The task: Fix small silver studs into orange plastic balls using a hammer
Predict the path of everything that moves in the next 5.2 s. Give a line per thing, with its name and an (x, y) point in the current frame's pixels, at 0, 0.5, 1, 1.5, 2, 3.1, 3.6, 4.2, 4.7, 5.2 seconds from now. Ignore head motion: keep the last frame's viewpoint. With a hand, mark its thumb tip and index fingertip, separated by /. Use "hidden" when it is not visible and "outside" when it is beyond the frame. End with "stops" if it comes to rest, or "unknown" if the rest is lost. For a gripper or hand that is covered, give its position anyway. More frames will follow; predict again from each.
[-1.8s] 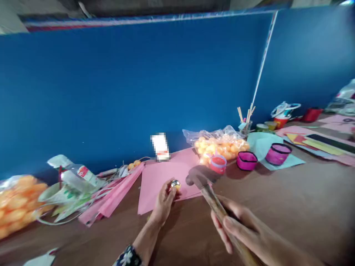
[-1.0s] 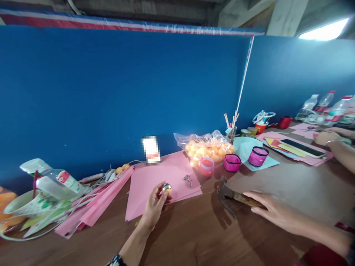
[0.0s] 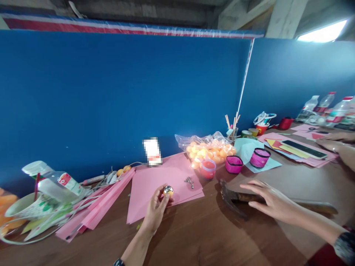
right hand: (250, 200)/(241, 187) (193, 189)/(185, 180) (196, 185)/(190, 178) (193, 178)/(188, 174) (187, 183)/(182, 184) (195, 183)/(189, 181) (195, 185)/(190, 183) (195, 184)/(191, 184) (194, 182)/(191, 183) (195, 182)/(191, 180)

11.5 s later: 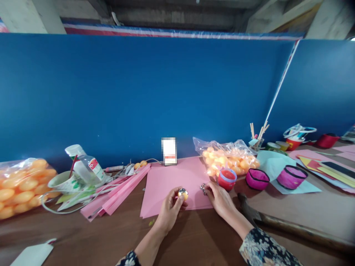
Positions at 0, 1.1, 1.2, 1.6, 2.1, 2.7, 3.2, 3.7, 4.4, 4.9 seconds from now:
left hand: (184, 193)/(184, 190) (179, 192)/(184, 195) (179, 192)/(184, 196) (181, 192)/(185, 196) (183, 193)/(185, 192) (183, 193)/(184, 191) (183, 194)/(185, 192) (183, 193)/(185, 191) (175, 190)/(182, 190) (183, 193)/(184, 189)

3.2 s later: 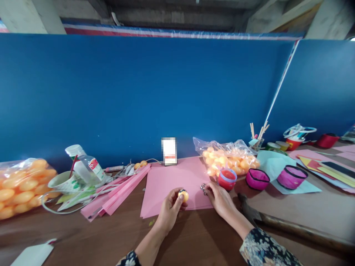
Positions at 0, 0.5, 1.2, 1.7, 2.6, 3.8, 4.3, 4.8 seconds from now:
left hand: (184, 194)/(185, 192) (184, 193)/(185, 191) (175, 191)/(182, 190) (183, 193)/(184, 189) (186, 197)/(183, 187) (185, 197)/(183, 190) (181, 192)/(182, 189) (183, 194)/(183, 191)

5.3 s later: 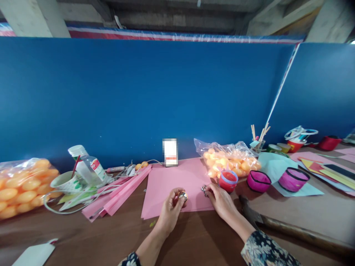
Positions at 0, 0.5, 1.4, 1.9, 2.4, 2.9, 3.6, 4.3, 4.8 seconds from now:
right hand: (209, 191)/(207, 192) (209, 191)/(207, 192) (210, 191)/(207, 192) (197, 186)/(196, 186) (192, 195)/(192, 195) stops

